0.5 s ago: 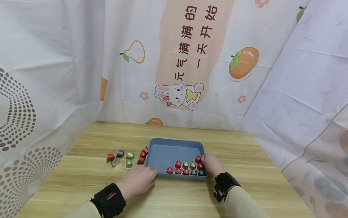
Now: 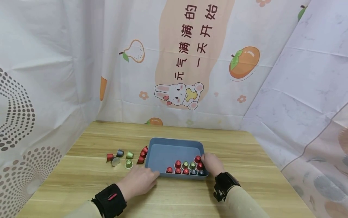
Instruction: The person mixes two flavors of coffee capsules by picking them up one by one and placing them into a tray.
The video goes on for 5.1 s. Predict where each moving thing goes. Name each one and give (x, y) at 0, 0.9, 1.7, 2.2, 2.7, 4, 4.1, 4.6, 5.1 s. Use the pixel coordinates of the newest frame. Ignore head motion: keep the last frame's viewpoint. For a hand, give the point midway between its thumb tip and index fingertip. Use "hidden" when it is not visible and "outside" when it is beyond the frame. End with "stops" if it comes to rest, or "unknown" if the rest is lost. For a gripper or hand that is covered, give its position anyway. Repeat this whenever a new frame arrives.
green coffee capsule: hidden hidden (160, 169) (161, 160) (163, 157) (169, 163) stops
left hand: (157, 184) (153, 192) (165, 174) (167, 165) (168, 162) (174, 164) (174, 164) (174, 163) (172, 161)

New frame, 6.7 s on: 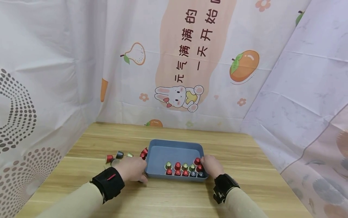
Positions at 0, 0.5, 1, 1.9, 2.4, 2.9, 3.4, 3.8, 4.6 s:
dark blue coffee capsule: hidden hidden (141, 169) (155, 163) (159, 166) (159, 171) stops
left hand: (146, 181) (141, 177) (143, 171) (158, 167) (162, 169) (164, 173) (162, 164) (153, 156) (146, 154)

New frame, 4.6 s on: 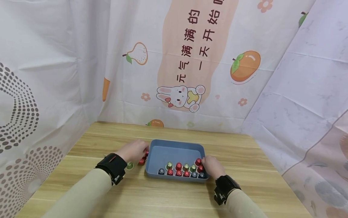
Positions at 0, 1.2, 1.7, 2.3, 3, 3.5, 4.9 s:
red coffee capsule: (146, 151) (146, 153) (146, 154) (145, 157) (144, 158) (143, 156) (152, 151)
red coffee capsule: (141, 162) (141, 162) (141, 162) (142, 168) stops
red coffee capsule: (145, 156) hidden hidden hidden (140, 163) (133, 166) (133, 166)
left hand: (148, 154) (149, 155) (149, 156) (145, 161) (141, 163) (144, 160) (157, 156)

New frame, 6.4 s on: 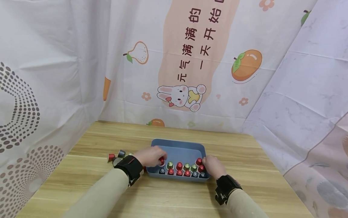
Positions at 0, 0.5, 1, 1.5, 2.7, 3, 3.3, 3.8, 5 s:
red coffee capsule: (143, 171) (143, 171) (143, 171) (143, 171) (143, 171) (144, 166) (144, 166) (143, 167) (148, 154)
left hand: (166, 164) (166, 166) (165, 164) (160, 159) (147, 167) (145, 169) (144, 169) (144, 170) (152, 158)

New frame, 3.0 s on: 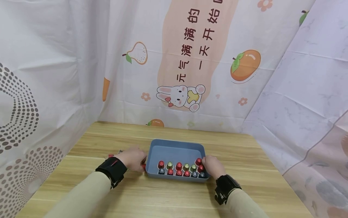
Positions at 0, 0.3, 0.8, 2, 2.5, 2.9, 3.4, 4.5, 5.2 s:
red coffee capsule: (144, 167) (143, 167) (142, 167) (148, 155) (151, 158) (153, 161) (153, 165) (152, 169) (152, 169)
left hand: (144, 169) (144, 169) (143, 170) (152, 159) (156, 161) (157, 165) (158, 168) (157, 168) (142, 164)

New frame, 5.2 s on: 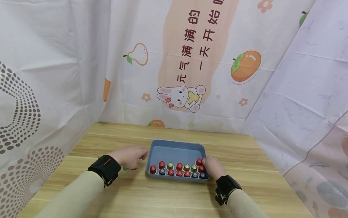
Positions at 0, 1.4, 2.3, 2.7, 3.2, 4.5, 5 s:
red coffee capsule: (134, 168) (140, 159) (154, 156) (154, 160) (154, 162) stops
left hand: (142, 164) (142, 161) (158, 159) (158, 160) (157, 162) (144, 157) (135, 157)

